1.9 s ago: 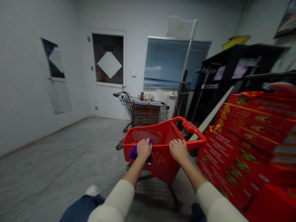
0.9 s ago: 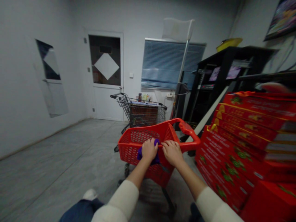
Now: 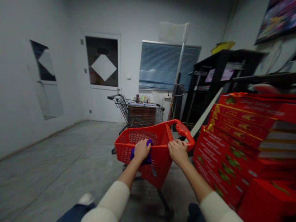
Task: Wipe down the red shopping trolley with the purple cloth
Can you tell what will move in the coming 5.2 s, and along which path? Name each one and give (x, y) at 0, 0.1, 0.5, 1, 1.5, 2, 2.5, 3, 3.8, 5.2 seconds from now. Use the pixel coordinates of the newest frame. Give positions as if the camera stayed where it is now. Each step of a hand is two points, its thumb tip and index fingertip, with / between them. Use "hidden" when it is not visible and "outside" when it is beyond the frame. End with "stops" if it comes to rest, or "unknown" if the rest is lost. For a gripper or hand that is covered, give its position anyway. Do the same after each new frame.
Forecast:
red shopping trolley: (150, 152) (150, 151) (149, 152) (150, 152) (149, 149) (150, 148) (150, 148) (150, 146) (152, 144) (155, 148)
purple cloth: (141, 154) (136, 153) (154, 153) (148, 154) (145, 151) (157, 152) (158, 151) (148, 149) (154, 151) (136, 146)
left hand: (150, 143)/(147, 142) (146, 143)/(144, 142) (161, 142)/(158, 141) (158, 143)/(155, 142) (152, 141)/(151, 139) (166, 142)/(165, 139) (165, 141)/(164, 138) (155, 138)/(155, 137) (162, 140)/(162, 138) (153, 134)/(150, 134)
right hand: (169, 144)/(168, 146) (169, 144)/(169, 146) (170, 144)/(169, 143) (177, 143)/(176, 143) (183, 142)/(181, 136) (178, 143)/(177, 136) (173, 142)/(173, 136) (175, 138)/(173, 132) (171, 139)/(170, 133) (163, 136)/(162, 131)

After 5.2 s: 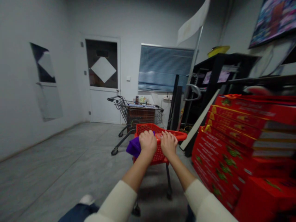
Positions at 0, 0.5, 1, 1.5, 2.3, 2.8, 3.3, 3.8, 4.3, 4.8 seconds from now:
purple cloth: (136, 146) (131, 144) (141, 144) (129, 143) (133, 142) (139, 138) (147, 144) (136, 139) (139, 145) (137, 147)
left hand: (152, 135)/(150, 135) (144, 136)/(142, 133) (157, 136)/(153, 133) (141, 132)/(138, 130) (146, 134)/(144, 130) (150, 129)/(146, 127) (161, 137)/(158, 134) (144, 128)/(142, 127) (149, 135)/(148, 132) (151, 139)/(149, 134)
right hand: (162, 137)/(162, 132) (164, 137)/(162, 133) (161, 137)/(159, 133) (161, 137)/(159, 133) (171, 140)/(169, 134) (167, 141)/(164, 136) (167, 142)/(165, 136) (162, 143)/(159, 137) (158, 144)/(165, 134) (153, 143)/(157, 136)

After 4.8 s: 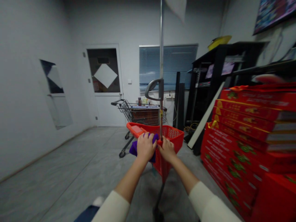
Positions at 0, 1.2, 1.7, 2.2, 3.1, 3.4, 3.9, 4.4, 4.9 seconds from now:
red shopping trolley: (158, 148) (161, 153) (162, 154) (160, 154) (160, 154) (158, 155) stops
purple cloth: (142, 149) (135, 151) (139, 149) (144, 151) (142, 153) (138, 151) (143, 155) (130, 150) (143, 154)
left hand: (155, 139)/(153, 135) (148, 154)/(152, 147) (154, 143)/(154, 141) (157, 145)/(155, 144) (160, 146)/(156, 145) (156, 146)/(153, 146) (159, 148)/(157, 147) (148, 144)/(147, 142) (159, 149)/(158, 148)
right hand: (158, 144)/(162, 136) (157, 144)/(152, 142) (161, 147)/(156, 145) (162, 149)/(160, 150) (168, 151)/(166, 149) (167, 151)/(165, 150) (166, 152)/(163, 149) (167, 152)/(164, 149) (174, 155)/(173, 152)

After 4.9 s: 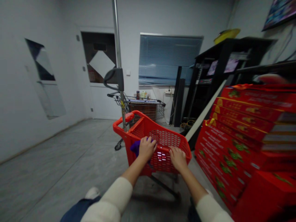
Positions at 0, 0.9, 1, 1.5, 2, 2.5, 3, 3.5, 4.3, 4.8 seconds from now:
red shopping trolley: (153, 148) (151, 145) (150, 145) (150, 145) (149, 143) stops
purple cloth: (138, 148) (130, 145) (130, 144) (136, 148) (145, 154) (137, 149) (139, 149) (139, 155) (141, 156) (134, 150)
left hand: (156, 144)/(154, 143) (148, 140)/(148, 139) (147, 140)/(147, 139) (153, 144)/(153, 142) (161, 150)/(161, 148) (152, 143)/(152, 142) (151, 144)/(151, 141) (152, 149)/(153, 147) (153, 155)/(153, 151) (145, 144)/(146, 142)
right hand: (170, 150)/(169, 147) (166, 152)/(165, 151) (166, 152)/(165, 151) (170, 154)/(167, 155) (166, 155)/(163, 154) (164, 155)/(161, 153) (162, 157)/(161, 155) (164, 154)/(163, 154) (162, 156)/(161, 154) (161, 156)/(159, 155)

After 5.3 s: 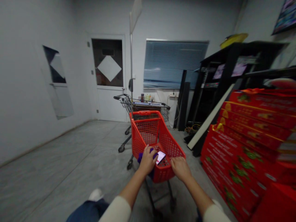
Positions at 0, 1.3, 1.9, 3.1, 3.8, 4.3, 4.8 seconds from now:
red shopping trolley: (153, 145) (158, 145) (159, 144) (164, 145) stops
purple cloth: (145, 160) (134, 159) (142, 165) (134, 161) (136, 165) (132, 158) (139, 166)
left hand: (157, 156)/(158, 153) (146, 151)/(147, 149) (160, 157)/(159, 156) (151, 153)/(150, 153) (153, 158)/(152, 156) (146, 150)/(144, 150) (154, 156)/(152, 155)
right hand: (172, 160)/(171, 161) (163, 156)/(163, 157) (166, 156)/(164, 157) (159, 158)/(158, 159) (163, 155)/(162, 148) stops

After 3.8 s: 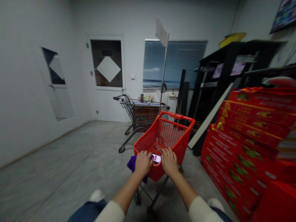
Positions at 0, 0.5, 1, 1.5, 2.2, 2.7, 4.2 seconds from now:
purple cloth: (136, 165) (132, 159) (139, 166) (134, 167) (130, 165) (125, 162) (137, 148)
left hand: (153, 158)/(152, 156) (146, 150)/(144, 150) (154, 156)/(152, 155) (150, 155)/(148, 156) (145, 150)/(142, 151) (136, 149)/(135, 149) (141, 147)/(139, 141)
right hand: (163, 155)/(163, 149) (161, 155)/(161, 149) (162, 155)/(162, 150) (155, 156)/(156, 150) (155, 149)/(155, 147) (159, 147)/(159, 149) (150, 148)/(149, 142)

